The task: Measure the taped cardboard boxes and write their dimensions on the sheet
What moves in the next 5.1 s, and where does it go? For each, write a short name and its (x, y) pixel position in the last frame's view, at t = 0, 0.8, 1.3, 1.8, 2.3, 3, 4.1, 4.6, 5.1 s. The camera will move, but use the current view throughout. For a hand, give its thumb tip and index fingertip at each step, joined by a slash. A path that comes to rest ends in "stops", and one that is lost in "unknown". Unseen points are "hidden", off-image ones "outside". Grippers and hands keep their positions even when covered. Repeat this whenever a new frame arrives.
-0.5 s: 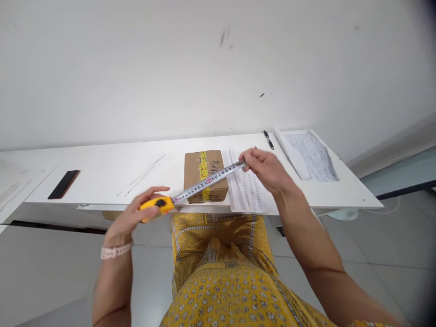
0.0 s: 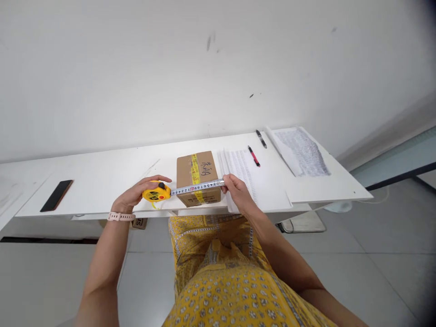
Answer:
yellow tape measure: (157, 193) (166, 190) (161, 191) (163, 196) (163, 204) (172, 238) (195, 198) (195, 201) (187, 233)
cardboard box with yellow tape: (198, 178) (198, 178) (198, 178) (198, 178) (198, 178) (189, 174) (188, 165) (188, 166) (187, 171)
left hand: (162, 183)/(170, 182) (173, 183)/(182, 183) (168, 188)/(178, 182) (169, 202)/(177, 195) (172, 208)/(179, 204) (170, 230)/(177, 216) (197, 194)/(195, 188) (197, 197)/(194, 188) (184, 230)/(188, 213)
right hand: (225, 175)/(227, 188) (221, 181)/(226, 188) (221, 182)/(227, 191) (223, 183)/(228, 191) (221, 180)/(225, 186) (194, 182)/(193, 168) (185, 145)/(191, 148) (185, 146)/(192, 149) (198, 174)/(193, 174)

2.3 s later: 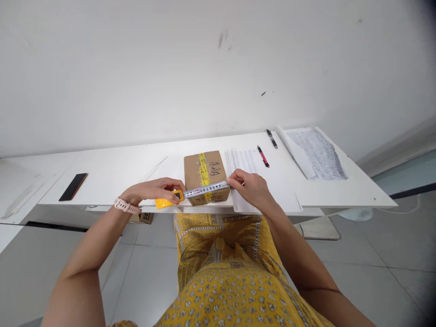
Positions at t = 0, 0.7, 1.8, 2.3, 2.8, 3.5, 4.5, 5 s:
yellow tape measure: (170, 199) (177, 232) (200, 195) (200, 198) (191, 228) (245, 214) (258, 174) (258, 174)
cardboard box with yellow tape: (206, 177) (196, 171) (195, 162) (194, 163) (194, 168) (193, 164) stops
red pen: (263, 156) (263, 156) (263, 156) (263, 156) (263, 156) (263, 156) (272, 125) (272, 140)
left hand: (178, 203)/(185, 200) (175, 224)/(182, 211) (203, 191)/(200, 185) (203, 194)/(200, 185) (189, 225)/(193, 209) (249, 223)/(247, 187) (255, 154)/(256, 158) (254, 162)/(256, 156)
right hand: (227, 179)/(231, 184) (200, 180)/(200, 165) (192, 143)/(199, 146) (193, 143)/(200, 147) (205, 172)/(200, 171) (268, 197)/(260, 197) (264, 133)/(261, 132) (255, 140)/(257, 145)

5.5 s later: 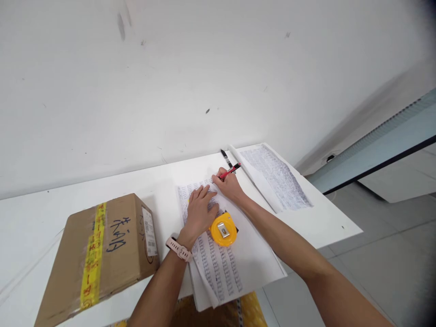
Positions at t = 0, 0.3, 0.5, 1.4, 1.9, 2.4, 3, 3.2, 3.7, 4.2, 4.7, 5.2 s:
red pen: (228, 172) (228, 173) (228, 173) (227, 172) (227, 172) (228, 172) (228, 172) (228, 171) (229, 171) (228, 172) (234, 171) (207, 193)
right hand: (213, 177)/(220, 180) (213, 177)/(220, 181) (213, 177)/(220, 181) (214, 178)/(220, 181) (214, 179)/(220, 181) (214, 178)/(221, 181) (214, 177)/(221, 180) (215, 177)/(222, 180) (216, 177)/(222, 179) (215, 176)/(221, 179) (220, 172)/(223, 176) (230, 177)/(215, 168)

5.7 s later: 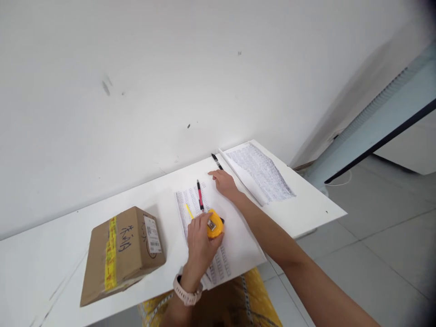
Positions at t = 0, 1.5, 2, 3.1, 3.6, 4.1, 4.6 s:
yellow tape measure: (214, 224) outside outside (34, 308) (56, 309) (41, 320) outside
cardboard box with yellow tape: (123, 253) (123, 253) (123, 253) (123, 253) (123, 253) (123, 253) (121, 265)
left hand: (217, 235)/(212, 216) outside outside unknown
right hand: (219, 179)/(208, 175) (109, 227)/(121, 223) (108, 225)/(123, 225) (124, 279)/(142, 270) (122, 271)/(149, 261) (124, 270)/(149, 260) (128, 268)/(151, 265)

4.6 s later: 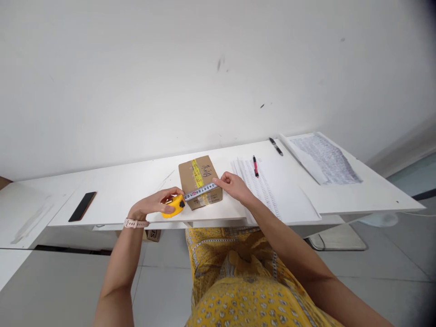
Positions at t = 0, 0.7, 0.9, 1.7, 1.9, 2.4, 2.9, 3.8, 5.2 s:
yellow tape measure: (173, 206) (162, 212) (174, 214) (203, 233) (207, 235) (218, 233) (221, 231) (205, 248) (193, 169)
cardboard box with yellow tape: (200, 183) (197, 185) (199, 186) (211, 192) (210, 191) (210, 191) (210, 190) (196, 179) (196, 179)
left hand: (176, 212)/(184, 200) (155, 212)/(163, 201) (165, 209)/(171, 202) (195, 230)/(204, 215) (201, 233)/(206, 217) (216, 234)/(215, 217) (219, 233)/(220, 217) (200, 260)/(206, 228) (238, 176)/(240, 165)
right hand: (213, 179)/(224, 185) (225, 174)/(220, 174) (215, 186)/(212, 173) (222, 175)/(214, 160) (221, 173)/(209, 164) (219, 173)/(205, 169) (221, 170)/(208, 167) (239, 178)/(227, 169) (253, 158)/(251, 156)

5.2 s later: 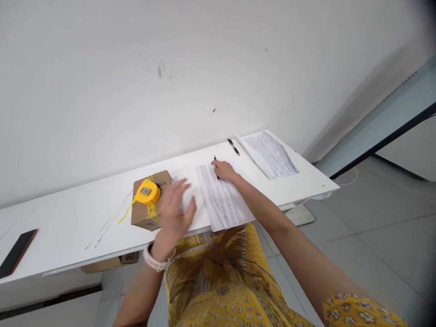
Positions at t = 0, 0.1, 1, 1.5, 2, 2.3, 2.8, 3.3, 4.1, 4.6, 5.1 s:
red pen: (216, 167) (219, 158) (231, 157) (235, 153) stops
left hand: (190, 196)/(190, 185) (212, 193)/(219, 186) (234, 183)/(226, 170) (233, 183)/(226, 170) unknown
right hand: (214, 166)/(212, 163) (218, 158)/(215, 156) (220, 153)/(221, 156) (222, 158)/(228, 159) stops

